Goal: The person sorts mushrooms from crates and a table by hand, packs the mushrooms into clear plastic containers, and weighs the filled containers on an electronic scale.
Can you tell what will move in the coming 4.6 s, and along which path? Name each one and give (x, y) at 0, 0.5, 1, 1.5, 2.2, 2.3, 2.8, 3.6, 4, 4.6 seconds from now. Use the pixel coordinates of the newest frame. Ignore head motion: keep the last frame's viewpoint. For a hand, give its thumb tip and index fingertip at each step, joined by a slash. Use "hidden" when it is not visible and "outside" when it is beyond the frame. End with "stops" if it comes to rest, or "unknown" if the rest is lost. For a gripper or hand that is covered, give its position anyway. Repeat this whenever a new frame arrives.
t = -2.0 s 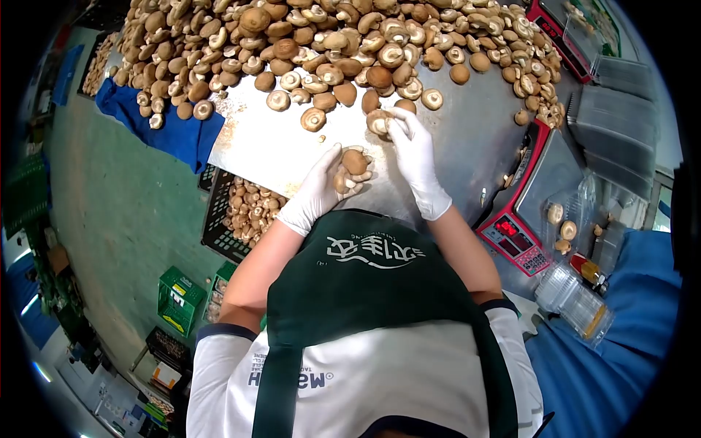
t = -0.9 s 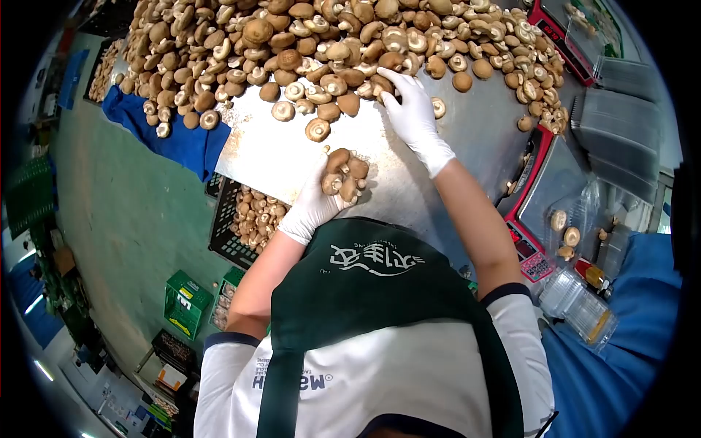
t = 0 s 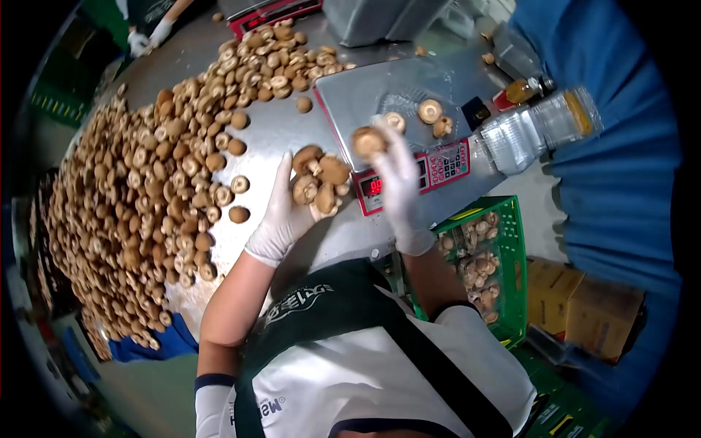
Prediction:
handful of brown mushrooms: (319, 178) (356, 112) (421, 87) hidden hidden hidden hidden hidden hidden hidden
brown shiitake mushroom: (368, 142) (415, 141) (415, 141) hidden hidden hidden hidden hidden hidden hidden
brown shiitake mushroom: (333, 170) (370, 105) hidden hidden hidden hidden hidden hidden hidden hidden
brown shiitake mushroom: (308, 160) (348, 88) hidden hidden hidden hidden hidden hidden hidden hidden
small bunch of mushrooms: hidden hidden hidden hidden hidden hidden (198, 252) (237, 290) (226, 291) (209, 323)
left hand: (281, 152)/(331, 158) (325, 78)/(371, 94) (420, 66)/(422, 74) (368, 131)/(368, 112) (231, 336)/(213, 339) (219, 312)/(198, 312) (226, 241)/(201, 230) (249, 284)/(232, 279) (232, 284)/(221, 282) (203, 316)/(197, 313)
right hand: (375, 153)/(376, 123) (484, 135)/(482, 118) (454, 134)/(464, 116) (397, 147)/(408, 113) (202, 205)/(182, 192) (212, 212)/(193, 204) (202, 215)/(190, 202) (223, 216)/(214, 210) (202, 241)/(185, 234) (246, 251)/(222, 233)

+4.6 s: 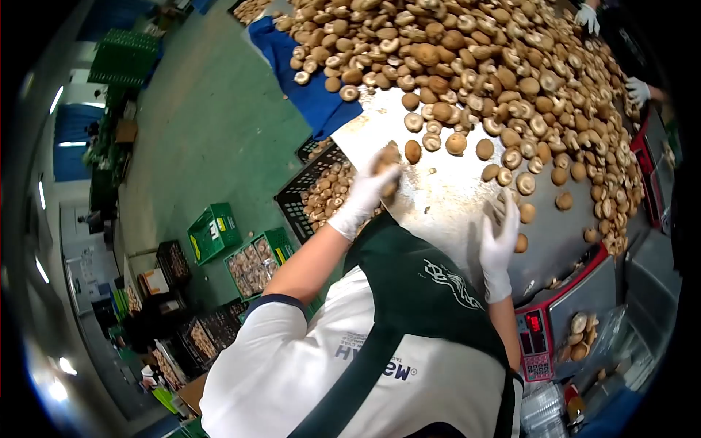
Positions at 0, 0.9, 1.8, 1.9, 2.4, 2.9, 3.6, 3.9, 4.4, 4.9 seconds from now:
small bunch of mushrooms: (387, 170) (460, 205) (356, 150) hidden hidden hidden hidden hidden hidden hidden
handful of brown mushrooms: hidden hidden hidden hidden (459, 128) (419, 221) (467, 247) (590, 333) hidden hidden
small bunch of mushrooms: hidden hidden hidden hidden (536, 161) (520, 173) (502, 257) (585, 357) hidden hidden
left hand: (398, 166)/(389, 149) (473, 196)/(476, 189) (362, 132)/(362, 124) (424, 127)/(423, 111) (467, 130)/(465, 121) (416, 211)/(429, 209) (471, 252)/(487, 239) (587, 344)/(596, 331) (576, 355)/(611, 346) (488, 219)/(502, 193)
right hand: (487, 217)/(505, 191) (515, 204)/(527, 190) (458, 158)/(467, 143) (480, 166)/(483, 153) (531, 161)/(531, 147) (522, 171)/(523, 157) (519, 257)/(515, 235) (586, 361)/(601, 353) (577, 374)/(590, 380) (542, 424)/(551, 418)

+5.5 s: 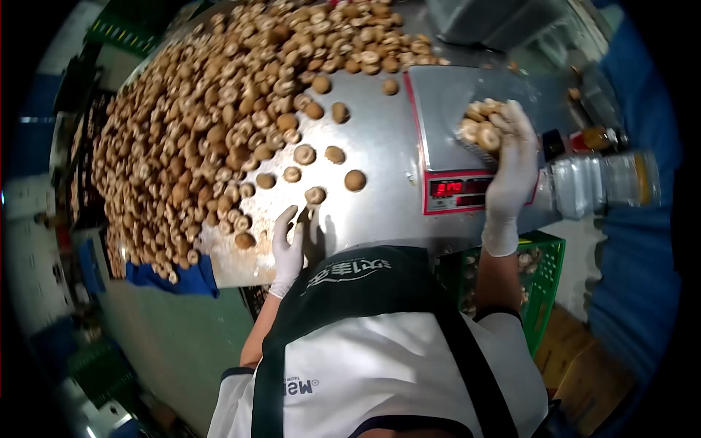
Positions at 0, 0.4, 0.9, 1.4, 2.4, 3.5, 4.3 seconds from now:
clear plastic clamshell with mushrooms: (490, 125) (490, 125) (490, 125) (490, 125) (490, 135) (486, 127) (525, 266)
round brown mushroom: (355, 181) (353, 180) (494, 136) (519, 146) hidden hidden hidden
small pale mushroom: (315, 196) (292, 222) hidden hidden hidden (437, 137) (474, 258)
left hand: (301, 227)/(295, 211) (291, 232)/(288, 220) (307, 222)/(306, 207) (347, 220)/(353, 203) (483, 100)/(487, 91) (460, 132)/(458, 133) (488, 282)/(494, 275)
right hand: (506, 134)/(505, 104) (353, 183)/(350, 163) (499, 147)/(502, 121) (562, 154)/(568, 133) (525, 142)/(529, 133) (532, 168)/(531, 159) (538, 306)/(544, 300)

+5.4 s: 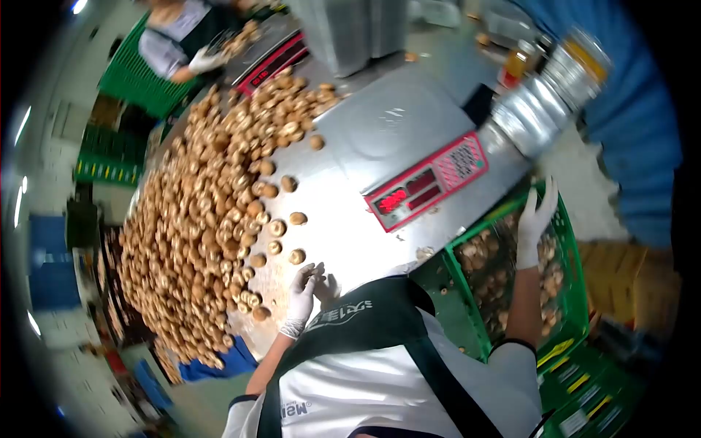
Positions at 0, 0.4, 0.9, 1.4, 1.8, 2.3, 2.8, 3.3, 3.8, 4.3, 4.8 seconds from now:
left hand: (314, 277)/(315, 266) (294, 288)/(291, 279) (294, 283)/(292, 275) (295, 286)/(293, 278) (310, 278)/(305, 270) (384, 298)/(389, 289) (347, 300)/(352, 293) (318, 273)/(319, 263) (297, 73)/(297, 68) (353, 39)/(366, 62) (370, 39)/(375, 61)
right hand: (534, 192)/(549, 176) outside (568, 51)/(569, 51) (543, 157)/(546, 147) (558, 283)/(563, 276) (491, 389)/(498, 387) (508, 348)/(514, 340) (441, 110)/(433, 93) (318, 6)/outside outside outside

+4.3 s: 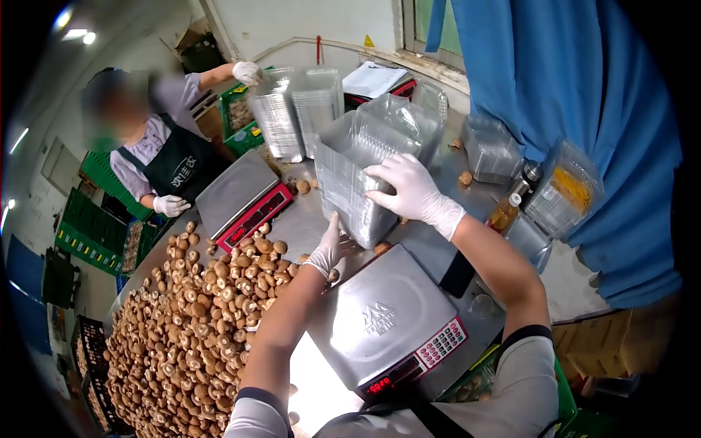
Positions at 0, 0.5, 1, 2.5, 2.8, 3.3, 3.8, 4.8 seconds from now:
empty clear plastic clamshell: (378, 131) (385, 125) (378, 93) outside outside outside outside hidden
left hand: (334, 209)/(346, 227) (352, 211)/(355, 226) (347, 213)/(353, 222) outside outside outside outside outside
right hand: (370, 195)/(372, 175) (411, 127)/(421, 114) (419, 88)/(423, 84) outside outside outside outside outside

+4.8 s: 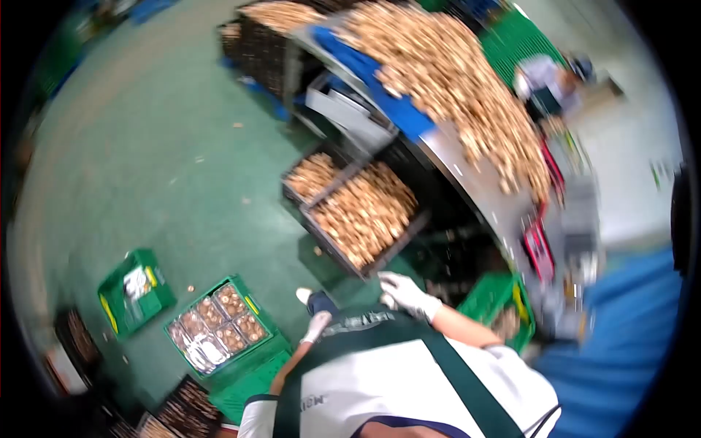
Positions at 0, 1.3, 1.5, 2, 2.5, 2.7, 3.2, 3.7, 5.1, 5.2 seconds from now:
brown mushroom with white underside: hidden (395, 310) (395, 310) (395, 310) (393, 290) (409, 275) (454, 268) (481, 283) (487, 251) (501, 241)
small brown mushroom: hidden (382, 306) (382, 306) (381, 307) (389, 292) (404, 280) (444, 273) (454, 282) (484, 239) (498, 230)
left hand: (326, 310)/(328, 316) (364, 272)/(367, 261) (365, 260)/(367, 252) (357, 270)/(361, 259) (360, 276)/(361, 259) (362, 263)/(364, 256) (444, 277)/(440, 262) (456, 286)/(455, 270) (491, 240)/(485, 240) (504, 228)/(498, 231)
right hand: (382, 286)/(380, 276) (377, 331)/(378, 331) (377, 321)/(377, 322) (379, 306)/(381, 308) (393, 293)/(395, 289) (411, 281)/(408, 272) (451, 278)/(454, 259) (479, 292)/(481, 266) (548, 252)/(549, 245) (571, 244)/(572, 239)

